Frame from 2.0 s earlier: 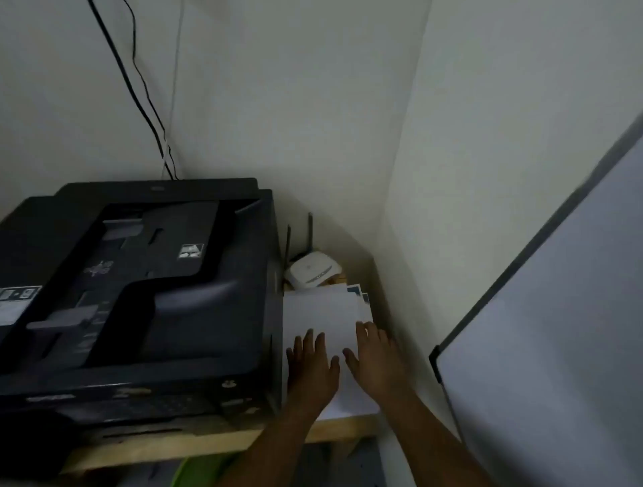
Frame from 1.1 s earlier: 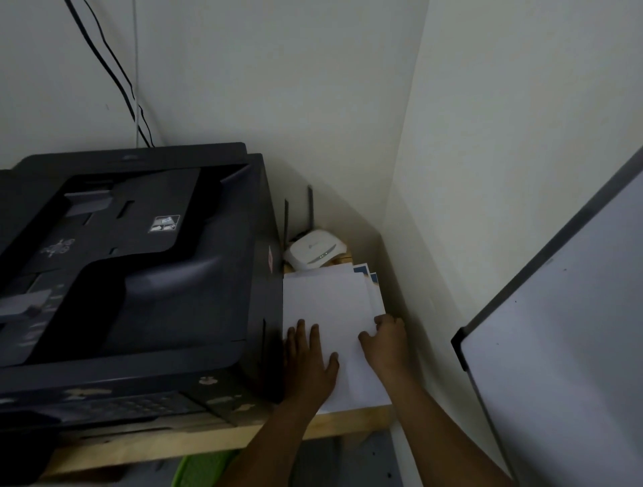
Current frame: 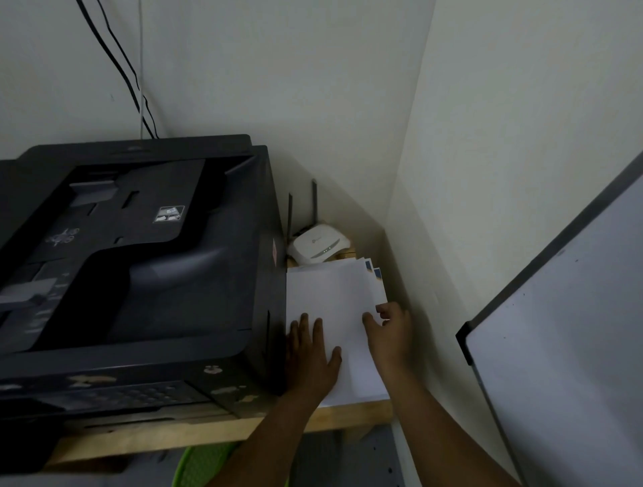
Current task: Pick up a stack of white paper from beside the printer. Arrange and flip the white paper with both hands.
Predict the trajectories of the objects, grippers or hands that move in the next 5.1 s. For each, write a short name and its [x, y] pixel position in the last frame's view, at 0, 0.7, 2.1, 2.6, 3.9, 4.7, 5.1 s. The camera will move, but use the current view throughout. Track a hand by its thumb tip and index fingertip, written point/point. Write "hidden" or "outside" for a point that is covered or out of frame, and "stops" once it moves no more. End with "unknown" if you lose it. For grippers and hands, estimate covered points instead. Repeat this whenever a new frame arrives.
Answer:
stack of white paper: [338, 327] [336, 313] [411, 138] outside outside outside outside
left hand: [340, 344]/[317, 315] [336, 323]/[312, 304] [331, 145]/[316, 179] outside/[7, 61] outside outside outside
right hand: [366, 314]/[375, 310] [364, 303]/[360, 296] [469, 139]/[459, 139] [167, 68]/[169, 64] outside outside outside

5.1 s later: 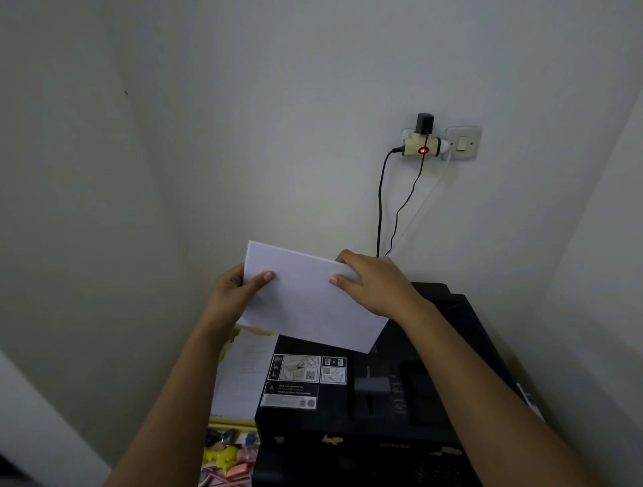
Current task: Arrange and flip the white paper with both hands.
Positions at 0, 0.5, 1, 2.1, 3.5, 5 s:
stack of white paper: [313, 298] [304, 310] [306, 322] [302, 315] [307, 279] [313, 312]
left hand: [269, 274]/[271, 269] [253, 299]/[256, 293] [257, 311]/[261, 307] [254, 315]/[252, 306] [271, 313]/[268, 307] [271, 294]/[276, 289]
right hand: [334, 274]/[340, 271] [363, 306]/[361, 290] [360, 319]/[362, 298] [353, 315]/[359, 298] [336, 295]/[336, 284] [341, 303]/[339, 290]

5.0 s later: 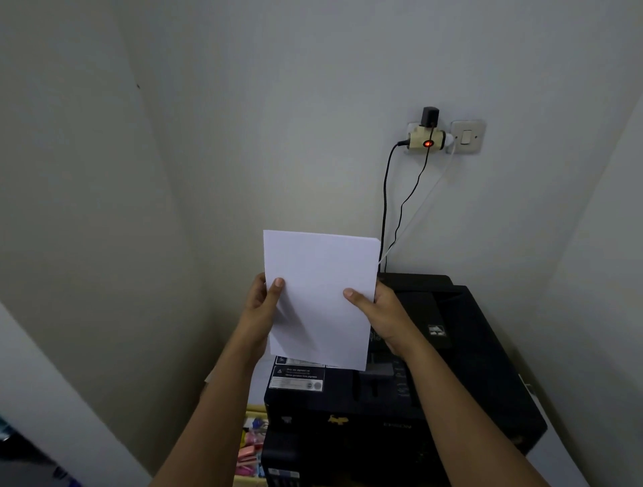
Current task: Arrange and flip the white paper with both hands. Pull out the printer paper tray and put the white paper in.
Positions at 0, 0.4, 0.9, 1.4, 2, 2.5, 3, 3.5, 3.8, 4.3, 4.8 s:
stack of white paper: [320, 298] [317, 305] [333, 294] [382, 319] [456, 444] outside outside outside outside outside outside
left hand: [280, 280]/[285, 276] [277, 284]/[280, 278] [288, 275]/[289, 270] [346, 300]/[349, 293] [410, 418]/[405, 404] outside outside outside outside outside outside
right hand: [347, 290]/[346, 277] [347, 295]/[345, 284] [365, 280]/[363, 271] [417, 294]/[413, 284] [496, 423]/[491, 388] outside outside outside outside outside outside

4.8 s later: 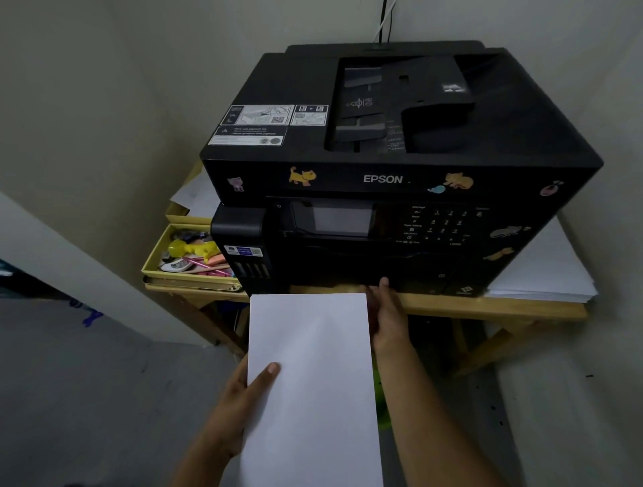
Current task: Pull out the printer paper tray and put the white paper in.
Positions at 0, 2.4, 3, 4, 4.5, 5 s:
stack of white paper: [310, 390] [311, 414] [283, 421] [333, 404] [372, 375] [376, 355]
black printer paper tray: [357, 278] [386, 332] [373, 355] [468, 366] stops
left hand: [274, 365]/[273, 347] [273, 384]/[273, 365] [247, 387]/[248, 367] [298, 364]/[299, 345] [341, 336]/[339, 325] [324, 309]/[318, 308]
right hand: [380, 282]/[367, 289] [378, 356]/[371, 358] [379, 387]/[380, 382] [410, 372]/[389, 387] [420, 368]/[413, 356] [426, 349]/[415, 344]

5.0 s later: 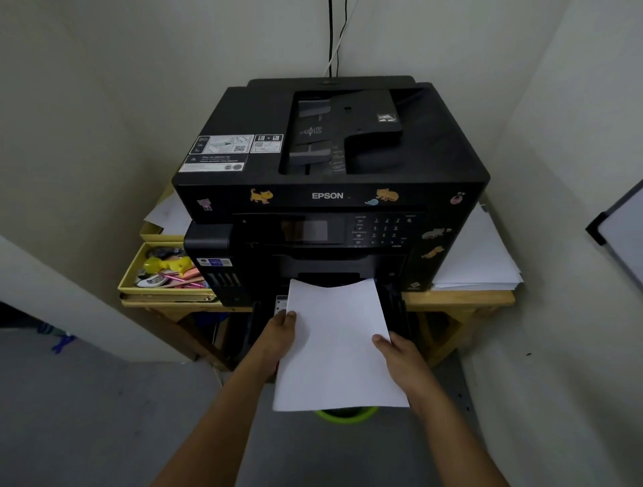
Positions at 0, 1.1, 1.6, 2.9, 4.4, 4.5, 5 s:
stack of white paper: [338, 346] [330, 318] [329, 310] [327, 308] stops
black printer paper tray: [394, 326] [394, 326] [394, 326] [394, 326] [325, 333] [324, 334] [326, 329]
left hand: [291, 310]/[286, 310] [288, 311]/[287, 316] [290, 298]/[287, 302] [294, 324]/[281, 300] [303, 380]/[293, 333] [301, 376]/[291, 335] [300, 375]/[289, 337]
right hand: [377, 336]/[369, 333] [367, 312]/[366, 312] [363, 302]/[366, 303] [359, 321]/[374, 293] [360, 375]/[374, 334] stops

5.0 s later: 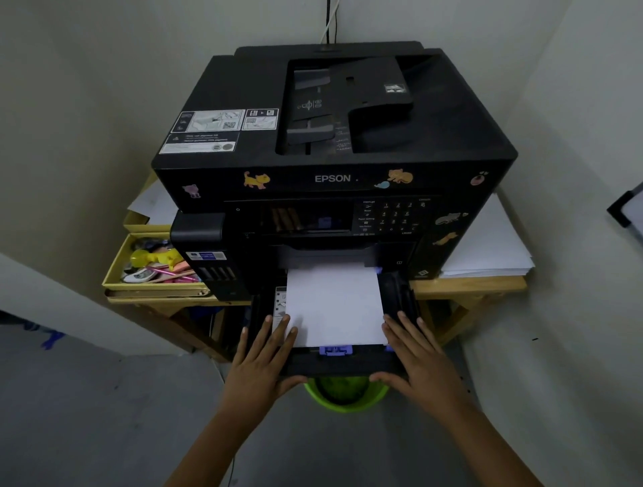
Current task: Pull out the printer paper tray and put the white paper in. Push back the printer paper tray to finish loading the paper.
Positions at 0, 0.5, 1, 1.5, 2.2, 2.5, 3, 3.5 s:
black printer paper tray: [335, 328] [332, 307] [333, 287] [333, 280] [335, 270] stops
left hand: [305, 373]/[291, 333] [305, 335]/[293, 301] [312, 315]/[318, 298] [318, 299]/[310, 287] [315, 274]/[296, 284] [315, 269]/[299, 283] [316, 268]/[300, 280] [328, 289]/[318, 273]
right hand: [372, 374]/[385, 322] [368, 336]/[382, 292] [372, 312]/[364, 301] [363, 291]/[369, 287] [361, 276]/[376, 280] [359, 273]/[376, 281] [358, 274]/[375, 281] [362, 283]/[371, 278]

